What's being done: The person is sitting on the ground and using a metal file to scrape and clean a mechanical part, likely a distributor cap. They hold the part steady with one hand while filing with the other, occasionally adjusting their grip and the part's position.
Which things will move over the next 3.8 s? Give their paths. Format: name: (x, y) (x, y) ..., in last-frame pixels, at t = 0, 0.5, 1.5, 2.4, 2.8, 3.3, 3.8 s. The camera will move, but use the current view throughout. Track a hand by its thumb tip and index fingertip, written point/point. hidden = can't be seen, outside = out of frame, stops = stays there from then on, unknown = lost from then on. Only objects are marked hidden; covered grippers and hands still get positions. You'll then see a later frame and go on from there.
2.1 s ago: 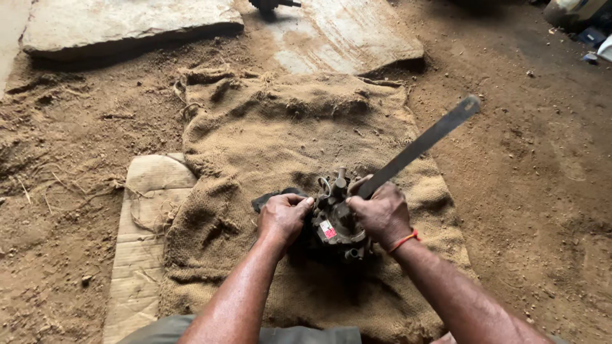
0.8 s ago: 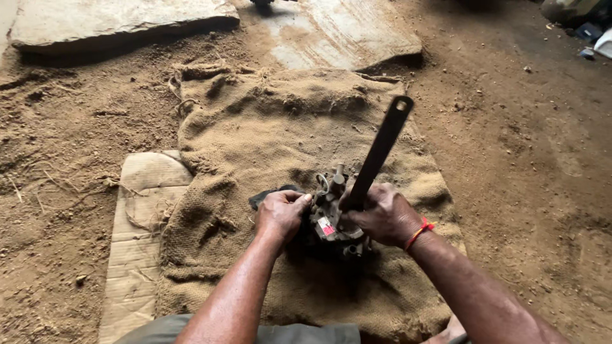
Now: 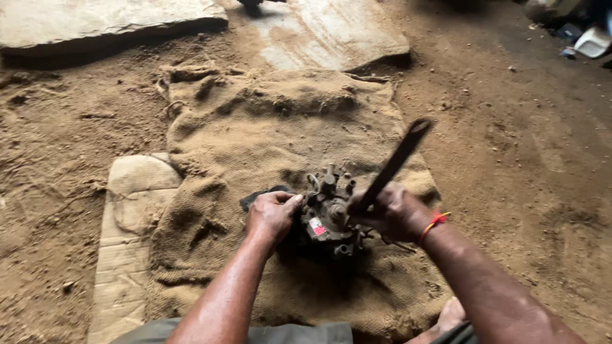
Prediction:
long flat metal file blade: (392, 168) (363, 194) (440, 176) (419, 186) (420, 182) (449, 178) (391, 196)
right hand: (350, 222)/(347, 215) (355, 226)/(347, 225) (362, 194)/(367, 188) (351, 199)/(353, 191) (353, 197)/(359, 193) (366, 179)/(366, 167) (357, 179)/(354, 170)

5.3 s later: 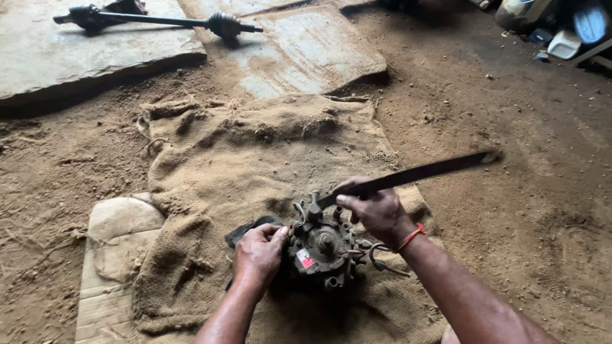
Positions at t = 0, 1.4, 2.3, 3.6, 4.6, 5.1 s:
long flat metal file blade: (409, 177) (386, 194) (400, 177) (389, 221) (366, 232) (367, 217)
left hand: (285, 230)/(281, 233) (287, 241)/(295, 216) (296, 255)/(293, 220) (297, 261)/(293, 226) (297, 256)/(289, 220) (295, 250)/(287, 217)
right hand: (340, 201)/(334, 199) (323, 226)/(317, 221) (332, 214)/(327, 210) (321, 219)/(316, 214) (313, 227)/(310, 220) (316, 228)/(312, 222)

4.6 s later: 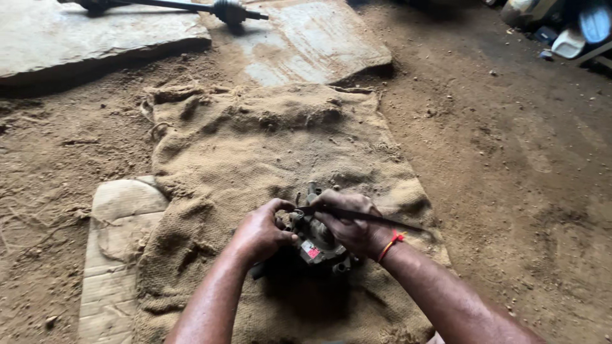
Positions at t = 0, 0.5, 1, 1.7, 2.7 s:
long flat metal file blade: (368, 219) (370, 204) (381, 190) (392, 183) (395, 169)
right hand: (316, 213)/(313, 206) (319, 214)/(315, 208) (332, 204)/(327, 200) (340, 203)/(337, 201) (343, 201)/(337, 202)

